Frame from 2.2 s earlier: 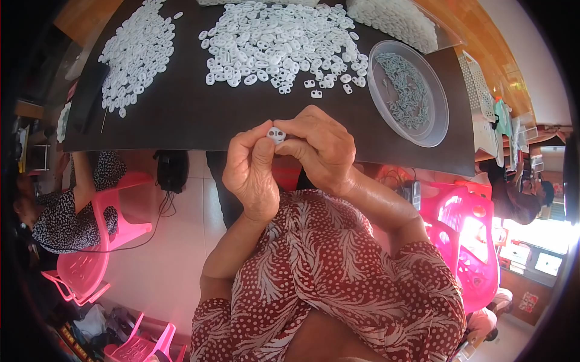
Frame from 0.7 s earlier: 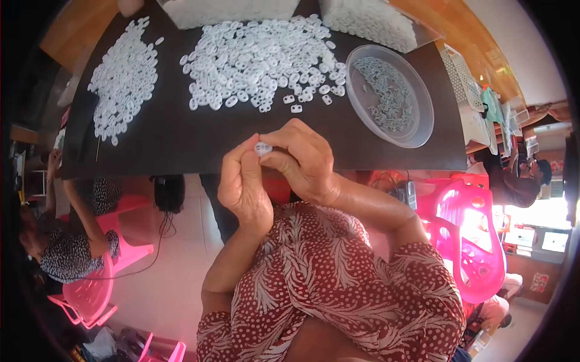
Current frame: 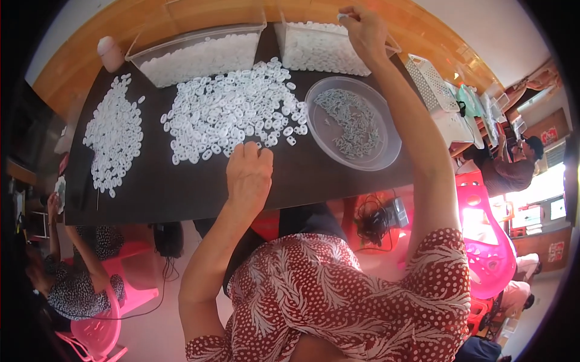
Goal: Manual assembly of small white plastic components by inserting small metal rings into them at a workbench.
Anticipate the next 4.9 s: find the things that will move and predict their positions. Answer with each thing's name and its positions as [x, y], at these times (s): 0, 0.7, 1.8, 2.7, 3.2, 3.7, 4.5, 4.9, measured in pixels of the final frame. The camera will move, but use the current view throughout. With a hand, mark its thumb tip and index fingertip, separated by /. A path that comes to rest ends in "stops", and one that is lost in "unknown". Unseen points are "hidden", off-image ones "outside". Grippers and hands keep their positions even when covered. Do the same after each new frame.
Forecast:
small white two-hole plastic insert: [261, 160] [263, 167] [253, 182] [248, 182] [239, 187] [241, 188] [241, 194] [241, 194]
small metal spring: hidden hidden hidden hidden [255, 180] [249, 186] [250, 192] [249, 192]
left hand: [264, 165]/[264, 164] [260, 167]/[258, 161] [252, 181]/[247, 168] [248, 181]/[248, 173] [243, 187]/[240, 179] [240, 188]/[243, 183] [244, 195]/[243, 187] [244, 195]/[243, 187]
right hand: [340, 17]/[341, 11] [302, 113]/[300, 108] [336, 122]/[336, 120] [330, 120]/[331, 117] [264, 180]/[259, 174] [256, 188]/[253, 180] stops

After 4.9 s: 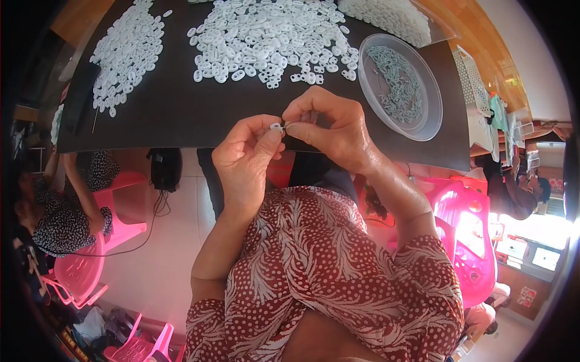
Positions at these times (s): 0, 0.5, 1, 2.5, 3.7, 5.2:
small white two-hole plastic insert: [276, 128] [277, 129] [271, 123] [262, 119] [248, 102] [254, 117]
small metal spring: [284, 128] [283, 128] [279, 123] [270, 116] hidden hidden
white oval plastic housing: hidden hidden hidden [304, 71] [268, 107] [262, 109]
left hand: [278, 130]/[277, 120] [279, 132]/[280, 126] [271, 126]/[270, 116] [262, 120]/[261, 111] [242, 107]/[247, 95] [255, 122]/[250, 110]
right hand: [291, 127]/[291, 118] [287, 132]/[287, 120] [284, 126]/[283, 115] [306, 77]/[309, 67] [270, 107]/[265, 105] [272, 111]/[269, 103]

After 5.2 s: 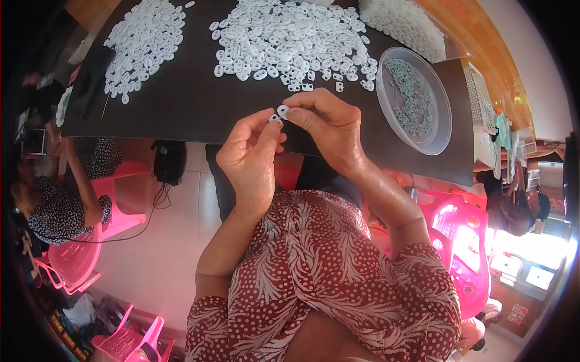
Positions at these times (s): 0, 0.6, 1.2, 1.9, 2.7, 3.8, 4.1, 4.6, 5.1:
small white two-hole plastic insert: [275, 119] [279, 121] [285, 123] [284, 124] [283, 131] [283, 136] [281, 141] [287, 143] [287, 137]
white oval plastic housing: [284, 111] [281, 116] [287, 114] [285, 117] [282, 125] [284, 131] [281, 134] [287, 138] [288, 134]
left hand: [276, 123]/[271, 111] [276, 121]/[275, 106] [273, 118]/[274, 103] [278, 123]/[278, 105] [274, 130]/[273, 115] [271, 140]/[273, 121] [268, 142]/[271, 124] [275, 147]/[279, 131] [277, 139]/[278, 119]
right hand: [293, 114]/[290, 106] [293, 125]/[288, 112] [293, 128]/[293, 104] [293, 130]/[291, 106] [289, 136]/[289, 111] [280, 142]/[290, 117] [275, 150]/[289, 125] [281, 153]/[292, 126] [287, 137]/[296, 123]

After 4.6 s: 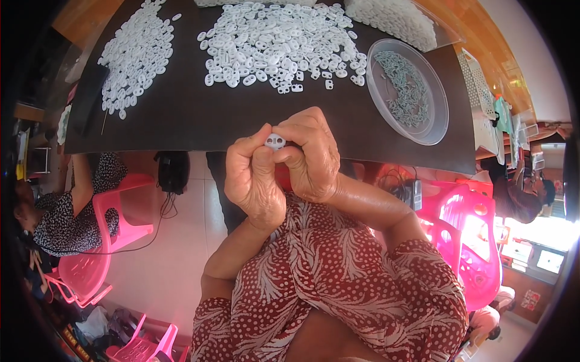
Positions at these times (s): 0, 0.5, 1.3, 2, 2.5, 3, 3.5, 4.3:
small white two-hole plastic insert: [296, 88] [296, 88] [297, 96] [298, 103] [300, 114] [296, 113] hidden hidden
small metal spring: hidden hidden hidden hidden hidden hidden [306, 80] [300, 95]
left hand: [264, 150]/[267, 134] [266, 142]/[266, 122] [290, 103]/[293, 101] [288, 111]/[290, 99] [291, 120]/[292, 112] [291, 118]/[290, 110] unknown
right hand: [271, 155]/[279, 128] [276, 139]/[283, 124] outside [387, 75]/[387, 70] [383, 77]/[385, 78] [378, 77]/[381, 76] [313, 80]/[314, 73] [307, 102]/[301, 88]

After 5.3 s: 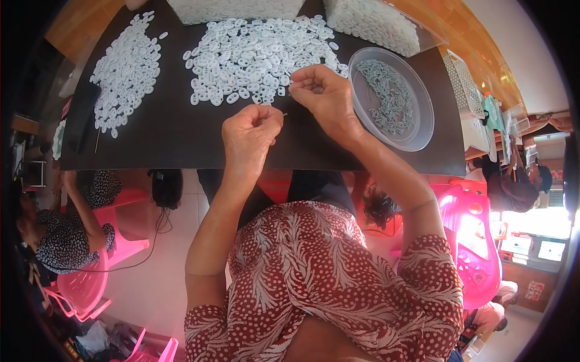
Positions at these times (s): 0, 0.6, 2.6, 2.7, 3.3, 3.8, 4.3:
small white two-hole plastic insert: hidden hidden [261, 143] [261, 142] [240, 138] [239, 136] [243, 130]
small metal spring: [285, 114] [279, 118] [265, 141] [265, 140] [247, 134] [246, 133] [251, 127]
white oval plastic housing: [244, 93] [244, 93] [244, 93] [244, 93] [244, 96] [244, 98] [255, 116]
left hand: [280, 116]/[281, 116] [272, 122]/[273, 120] [264, 144]/[263, 137] [263, 144]/[262, 137] [239, 139]/[239, 131] [238, 138]/[238, 130] [244, 134]/[242, 122]
right hand: [293, 92]/[293, 80] [290, 119]/[287, 108] [273, 141]/[274, 143] [271, 141]/[272, 142] [251, 94]/[253, 89] [256, 105]/[258, 103] [266, 110]/[260, 110]

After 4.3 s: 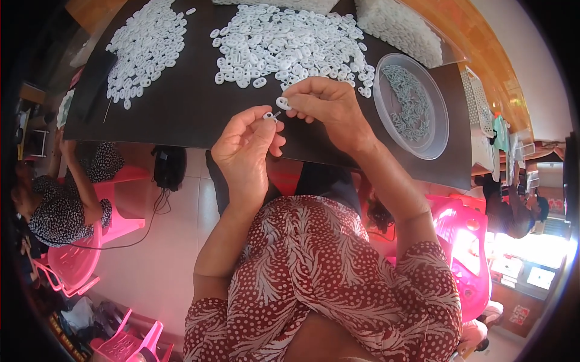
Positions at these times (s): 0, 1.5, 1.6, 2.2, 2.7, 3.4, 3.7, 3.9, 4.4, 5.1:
small white two-hole plastic insert: [269, 116] [271, 123] [271, 124] [273, 125] [280, 129] [281, 135] [276, 136] [276, 137] [277, 146] [274, 150]
white oval plastic housing: [284, 103] [278, 117] [276, 119] [275, 118] [280, 121] [280, 129] [273, 128] [275, 130] [277, 141] [274, 146]
left hand: [270, 120]/[268, 107] [274, 126]/[272, 116] [273, 127]/[270, 114] [268, 123]/[266, 108] [271, 126]/[273, 111] [270, 135]/[272, 120] [262, 134]/[265, 119] [263, 137]/[267, 121] [262, 148]/[267, 129] [266, 155]/[268, 138]
right hand: [295, 99]/[287, 99] [290, 120]/[288, 112] [290, 121]/[287, 113] [284, 137]/[283, 115] [285, 137]/[284, 116] [287, 138]/[285, 118] [278, 146]/[283, 121] [275, 147]/[282, 120] [272, 151]/[284, 130] [272, 156]/[280, 134]

